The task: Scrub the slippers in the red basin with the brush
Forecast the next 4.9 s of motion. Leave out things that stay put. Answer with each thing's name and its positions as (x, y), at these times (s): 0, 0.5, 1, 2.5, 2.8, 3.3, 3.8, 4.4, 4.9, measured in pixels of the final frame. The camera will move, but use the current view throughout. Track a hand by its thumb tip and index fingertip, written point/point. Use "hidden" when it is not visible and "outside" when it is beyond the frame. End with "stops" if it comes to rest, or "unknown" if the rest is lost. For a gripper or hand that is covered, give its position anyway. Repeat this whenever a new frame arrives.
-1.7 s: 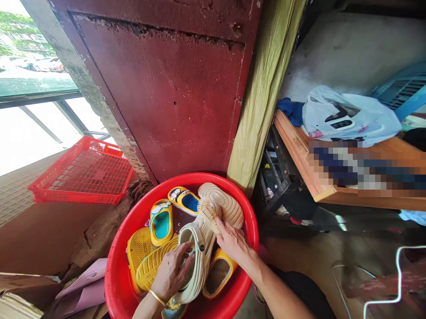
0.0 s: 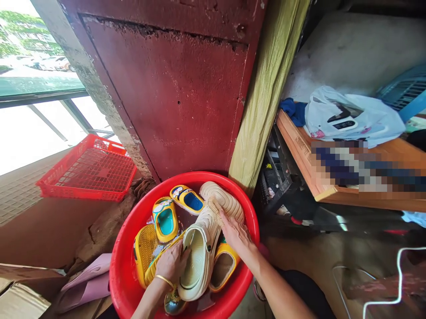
scrub brush with blue handle: (216, 206) (218, 208) (198, 232) (206, 221) (206, 219) (198, 251) (208, 217) (206, 223) (202, 244)
cream clog with ribbed sole: (199, 252) (197, 247) (200, 247) (196, 232) (197, 230) (197, 228) (197, 240) (197, 243) (196, 244)
left hand: (186, 249)/(188, 250) (188, 258)/(186, 246) (189, 274)/(182, 238) (192, 269)/(185, 237) (195, 265)/(188, 235) (198, 268)/(186, 240) (200, 277)/(191, 244) (191, 285)/(181, 248) (198, 282)/(181, 249)
right hand: (224, 230)/(219, 216) (225, 227)/(221, 211) (222, 242)/(206, 229) (218, 236)/(210, 221) (220, 234)/(212, 219) (224, 261)/(205, 243) (222, 227)/(214, 218) (222, 234)/(213, 225) (227, 255)/(211, 244)

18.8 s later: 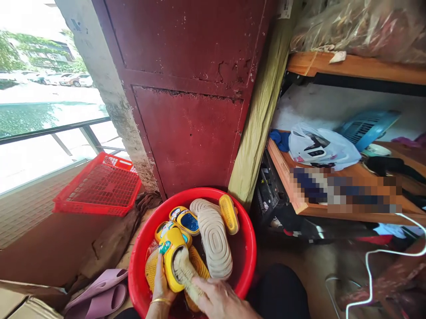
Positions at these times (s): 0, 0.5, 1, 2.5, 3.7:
scrub brush with blue handle: hidden (201, 277) (200, 286) (200, 287) (205, 294)
yellow slipper with green cartoon: (175, 257) (184, 257) (181, 260) (179, 257) hidden
left hand: (168, 257)/(176, 250) (179, 253)/(185, 250) (175, 255)/(178, 251) (175, 254)/(179, 251) unknown

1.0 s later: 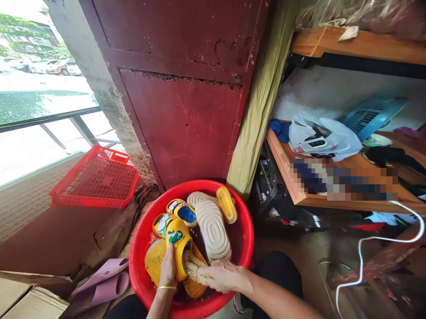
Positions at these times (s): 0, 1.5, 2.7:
scrub brush with blue handle: (198, 272) (198, 273) (202, 280)

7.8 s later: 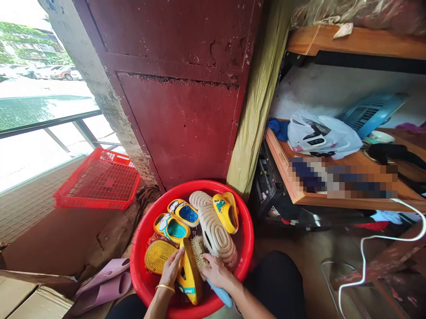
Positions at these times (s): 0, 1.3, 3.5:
right hand: (204, 271)/(201, 256) (203, 271)/(202, 257) (200, 262)/(202, 249)

